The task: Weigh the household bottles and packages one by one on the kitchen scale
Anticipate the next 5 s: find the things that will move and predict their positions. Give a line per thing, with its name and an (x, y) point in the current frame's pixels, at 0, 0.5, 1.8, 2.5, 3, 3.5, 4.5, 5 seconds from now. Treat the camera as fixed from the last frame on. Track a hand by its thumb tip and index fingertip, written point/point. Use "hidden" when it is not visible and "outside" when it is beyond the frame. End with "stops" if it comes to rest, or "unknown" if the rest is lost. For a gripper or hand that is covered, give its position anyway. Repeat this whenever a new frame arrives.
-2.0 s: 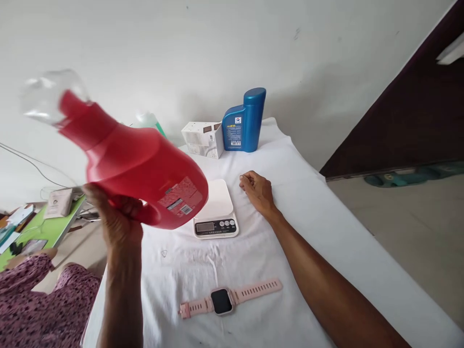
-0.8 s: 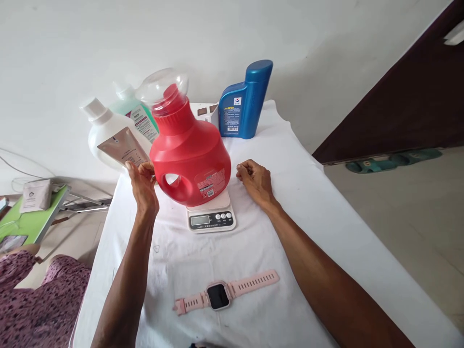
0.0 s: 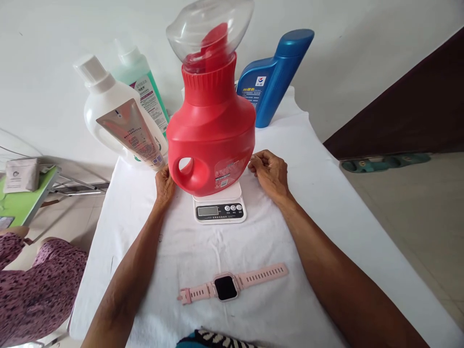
red detergent bottle: (211, 130) (211, 130) (211, 130) (211, 130) (211, 130) (233, 114) (268, 88) (267, 90)
right hand: (250, 156)/(251, 164) (251, 155)/(251, 164) (251, 157)/(251, 164) (250, 156)/(251, 165) (251, 156)/(252, 164) (263, 158)/(264, 171) (274, 193)/(278, 208) (272, 194)/(273, 210)

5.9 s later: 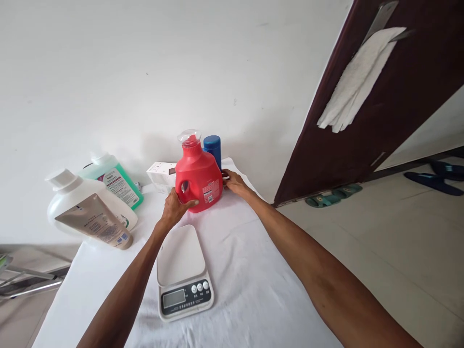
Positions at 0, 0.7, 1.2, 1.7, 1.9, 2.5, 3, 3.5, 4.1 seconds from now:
beige cosmetic tube: (94, 221) (94, 221) (94, 221) (93, 228) (97, 223) (128, 217) (157, 214) (162, 211) (162, 211)
left hand: (198, 201)/(184, 192) (198, 204)/(183, 194) (185, 209)/(170, 196) (85, 231)/(83, 231) (106, 225)/(104, 224) (130, 223)/(131, 224) (156, 226)/(158, 222) (128, 239)/(140, 245) (140, 237)/(146, 248)
right hand: (219, 180)/(216, 174) (222, 180)/(222, 173) (210, 214)/(217, 218) (208, 221)/(212, 227) (207, 221)/(211, 228) (209, 219)/(211, 228) (208, 218)/(211, 229) (207, 221)/(210, 229) (207, 223)/(210, 229)

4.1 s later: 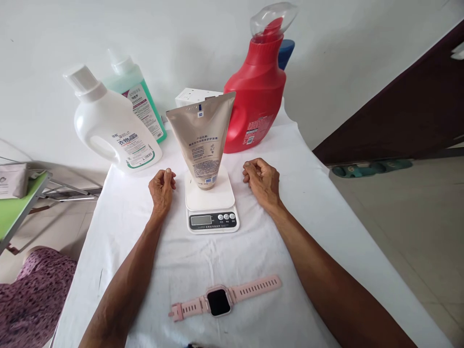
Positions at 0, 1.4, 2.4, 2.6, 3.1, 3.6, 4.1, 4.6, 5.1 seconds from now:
beige cosmetic tube: (203, 138) (203, 141) (272, 117) stops
white detergent bottle: (115, 126) (115, 126) (115, 126) (115, 126) (115, 126) (115, 134) (100, 148) (162, 120) (195, 129)
left hand: (170, 168)/(174, 179) (170, 169)/(174, 179) (171, 170)/(176, 181) (171, 170)/(176, 181) (151, 166)/(151, 166) (94, 138)/(103, 155) (84, 147)/(78, 167) (130, 132)/(129, 163) (178, 134)/(161, 164)
right hand: (245, 163)/(245, 171) (187, 181)/(202, 159) (241, 145)/(256, 139) (240, 144)/(260, 137) (248, 165)/(259, 167) (249, 161)/(254, 162) (255, 157)/(257, 162) (256, 157)/(259, 161) (260, 155)/(260, 161)

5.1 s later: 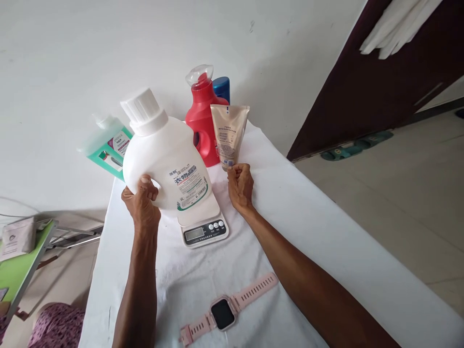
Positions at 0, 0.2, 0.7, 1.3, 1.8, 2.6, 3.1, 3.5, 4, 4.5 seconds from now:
left hand: (148, 170)/(144, 193) (147, 175)/(145, 196) (120, 210)/(139, 214) (158, 211)/(154, 224) (160, 212)/(154, 223) (159, 212)/(154, 223) (160, 212)/(154, 223) (160, 212)/(155, 222) (140, 207)/(146, 209) (152, 176)/(149, 192)

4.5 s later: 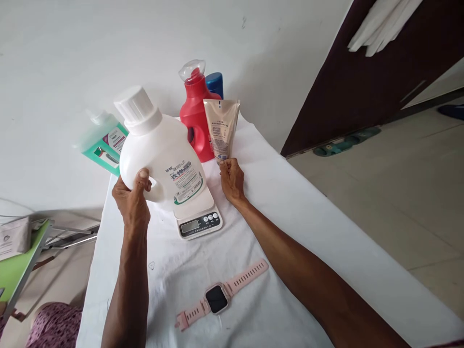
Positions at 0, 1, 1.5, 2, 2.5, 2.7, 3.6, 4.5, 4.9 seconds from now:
white detergent bottle: (160, 158) (146, 137) (154, 137) (137, 118) stops
clear bottle of green liquid: (105, 144) (105, 144) (105, 144) (105, 144) (108, 157) (103, 174) (120, 178) (159, 157) (161, 158)
left hand: (147, 168)/(145, 185) (133, 136)/(131, 151) (130, 136)/(136, 150) (100, 145)/(84, 151) (105, 148)/(103, 161) (96, 170)/(92, 186) (95, 190)/(86, 219) (139, 163)/(136, 176) (115, 177)/(129, 180)

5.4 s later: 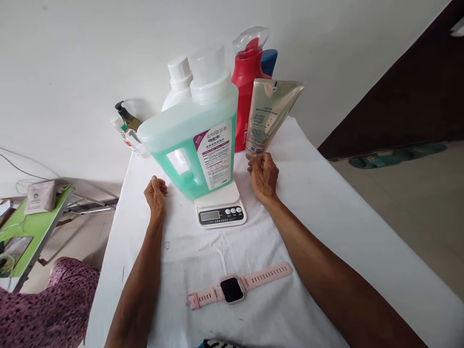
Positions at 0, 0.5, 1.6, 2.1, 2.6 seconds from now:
clear bottle of green liquid: (196, 138) (196, 138) (196, 138) (194, 139) (208, 136)
left hand: (154, 174)/(165, 186) (164, 175)/(167, 189) (169, 178)/(168, 189) (152, 156)/(169, 160) (195, 135)/(173, 160)
right hand: (254, 155)/(253, 161) (254, 154)/(252, 162) (254, 153)/(252, 162) (254, 170)/(255, 181) (288, 182)/(284, 200)

